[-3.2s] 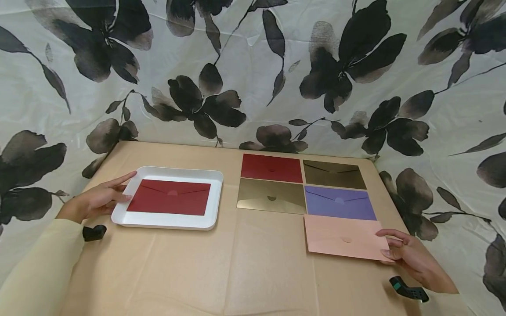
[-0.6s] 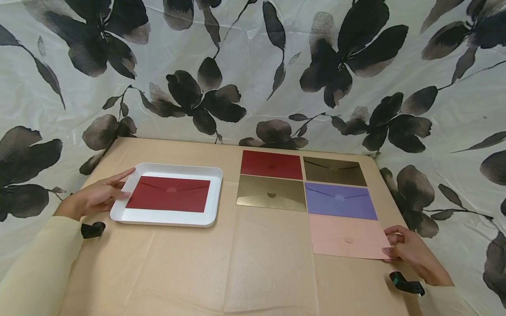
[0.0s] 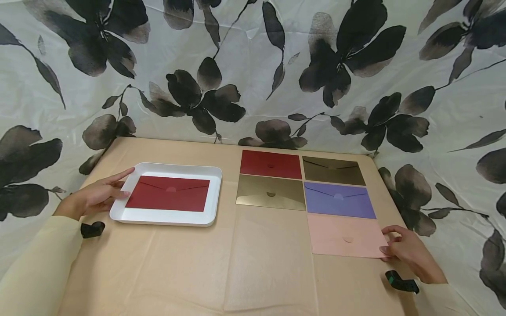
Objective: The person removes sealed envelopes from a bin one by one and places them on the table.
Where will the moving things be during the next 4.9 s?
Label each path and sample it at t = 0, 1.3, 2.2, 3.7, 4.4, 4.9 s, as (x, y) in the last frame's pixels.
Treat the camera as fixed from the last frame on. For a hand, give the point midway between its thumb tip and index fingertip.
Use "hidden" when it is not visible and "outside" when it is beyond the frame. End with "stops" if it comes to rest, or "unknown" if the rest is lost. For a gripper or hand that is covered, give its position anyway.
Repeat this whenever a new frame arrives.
pink envelope: (348, 236) (350, 238) (348, 240) (335, 241) stops
right hand: (384, 240) (385, 243) (378, 240) (292, 202) (246, 196) (211, 197)

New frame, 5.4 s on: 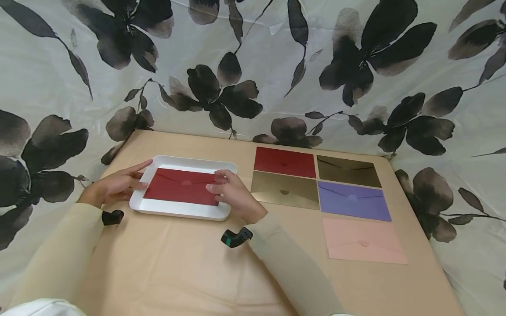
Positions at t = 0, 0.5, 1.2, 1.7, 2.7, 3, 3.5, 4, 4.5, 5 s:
dark red envelope: (183, 187) (184, 187) (186, 180) (188, 182) (207, 181) (215, 185) (225, 191) (232, 195) (237, 201) (246, 206)
right hand: (207, 180) (212, 175) (214, 170) (214, 172) (241, 173) (249, 177) (259, 184) (266, 189) (271, 193) (280, 198)

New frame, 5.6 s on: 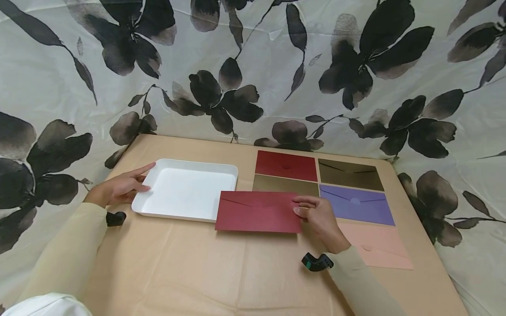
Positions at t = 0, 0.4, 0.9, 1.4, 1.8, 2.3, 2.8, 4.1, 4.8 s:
dark red envelope: (259, 212) (266, 215) (274, 218) (280, 220) (282, 223) (284, 226) stops
right hand: (292, 205) (300, 209) (309, 213) (314, 215) (316, 219) (317, 222) (319, 225) stops

